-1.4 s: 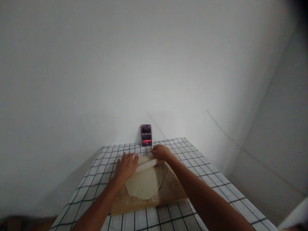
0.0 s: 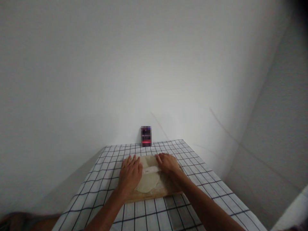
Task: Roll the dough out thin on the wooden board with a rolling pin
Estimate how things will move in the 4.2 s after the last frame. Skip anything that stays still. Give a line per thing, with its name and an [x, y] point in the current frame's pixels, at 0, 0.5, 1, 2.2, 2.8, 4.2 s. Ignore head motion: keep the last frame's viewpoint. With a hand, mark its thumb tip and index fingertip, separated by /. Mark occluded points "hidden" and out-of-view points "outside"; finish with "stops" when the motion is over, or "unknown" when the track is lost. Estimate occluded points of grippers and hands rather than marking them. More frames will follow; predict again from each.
pale wooden rolling pin: [150, 169] [146, 162] [144, 161] [146, 163] [147, 165] [151, 191]
left hand: [140, 165]/[140, 158] [138, 151]/[136, 154] [136, 147]/[134, 153] [137, 154]/[135, 157] [137, 157]/[136, 158] [137, 208]/[143, 187]
right hand: [157, 155]/[159, 161] [153, 149]/[156, 151] [152, 147]/[153, 148] unknown

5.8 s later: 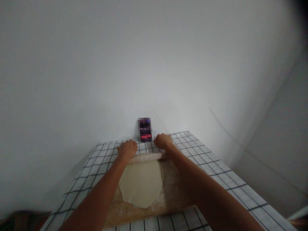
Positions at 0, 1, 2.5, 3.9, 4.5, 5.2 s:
pale wooden rolling pin: [146, 157] [150, 166] [176, 159] [169, 153] [172, 148] [170, 152]
left hand: [134, 142]/[133, 146] [136, 155]/[136, 153] [127, 154]/[127, 159] [138, 152]/[142, 153] [141, 164]/[145, 159] [137, 163]/[132, 166]
right hand: [156, 140]/[158, 141] [159, 150]/[162, 152] [169, 167]/[172, 173] [158, 157]/[162, 163] [163, 152]/[164, 159] [165, 159]/[170, 166]

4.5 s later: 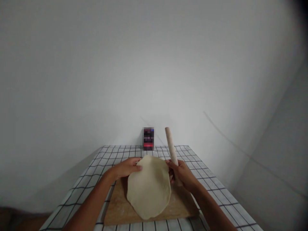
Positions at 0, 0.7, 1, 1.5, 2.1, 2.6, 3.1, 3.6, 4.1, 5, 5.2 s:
pale wooden rolling pin: [174, 158] [171, 162] [168, 165] [175, 160] [177, 160] [178, 160] [178, 161] [177, 161] [175, 161] [155, 189] [152, 181]
left hand: [145, 169]/[148, 165] [141, 167]/[135, 170] [142, 164]/[136, 169] [145, 163]/[146, 158] [168, 193]/[171, 176] [154, 204]/[158, 183] [155, 210]/[157, 186] [161, 216]/[161, 189] [169, 230]/[178, 207] [145, 177]/[144, 171] [143, 168]/[142, 167]
right hand: [166, 161]/[166, 167] [166, 168]/[170, 175] [166, 172]/[169, 175] [170, 166]/[177, 172] [172, 161]/[176, 168] [172, 162]/[176, 168] [172, 162]/[176, 169] [171, 162]/[176, 169] [171, 163]/[174, 168] [166, 174]/[166, 176] [161, 164]/[158, 160]

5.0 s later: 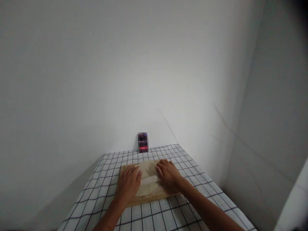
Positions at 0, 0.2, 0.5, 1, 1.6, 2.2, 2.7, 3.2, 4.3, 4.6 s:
pale wooden rolling pin: [149, 180] [147, 176] [147, 176] [150, 182] [147, 174] [150, 180] [150, 188] [146, 172] [147, 172] [148, 176]
left hand: [140, 172]/[140, 168] [138, 166]/[139, 166] [139, 166]/[139, 166] [143, 177]/[142, 170] [140, 165]/[139, 164] [144, 173]/[142, 167] [144, 188]/[143, 174] [141, 164]/[140, 162] [137, 164]/[136, 160] [137, 171]/[137, 164]
right hand: [156, 168]/[157, 170] [153, 161]/[151, 159] [152, 163]/[151, 161] [158, 178]/[155, 170] [149, 159]/[149, 160] [158, 171]/[155, 170] [159, 189]/[157, 177] [150, 155]/[154, 162] [155, 160]/[156, 162] [157, 166]/[156, 166]

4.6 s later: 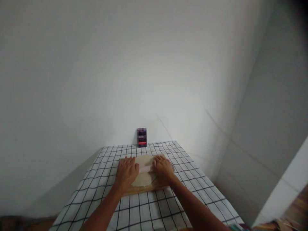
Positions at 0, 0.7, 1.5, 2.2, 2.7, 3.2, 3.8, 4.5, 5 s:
pale wooden rolling pin: [146, 169] [146, 180] [146, 166] [141, 159] [142, 160] [144, 164] [145, 173] [146, 175] [144, 163]
left hand: [136, 164]/[135, 158] [135, 184]/[137, 172] [137, 157]/[137, 156] [136, 148]/[136, 150] [136, 147]/[134, 150] [135, 155]/[134, 154] [136, 173]/[135, 165] [136, 177]/[136, 168] [137, 154]/[135, 156]
right hand: [155, 161]/[154, 161] [156, 176]/[156, 168] [153, 155]/[154, 160] [147, 146]/[151, 148] [150, 149]/[152, 150] [152, 156]/[153, 155] [156, 171]/[156, 164] [156, 174]/[157, 164] [150, 153]/[152, 157]

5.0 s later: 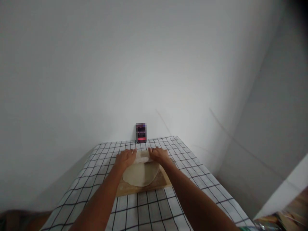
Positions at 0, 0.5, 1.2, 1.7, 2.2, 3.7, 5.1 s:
pale wooden rolling pin: [143, 160] [142, 156] [143, 159] [144, 164] [144, 171] [143, 160] [142, 158]
left hand: [136, 150]/[133, 152] [134, 140]/[131, 147] [134, 149]/[132, 152] unknown
right hand: [149, 149]/[152, 153] [148, 142]/[151, 144] [150, 148]/[153, 151] [154, 158]/[153, 157] [156, 169]/[158, 161] [150, 149]/[153, 154] [153, 150]/[154, 151]

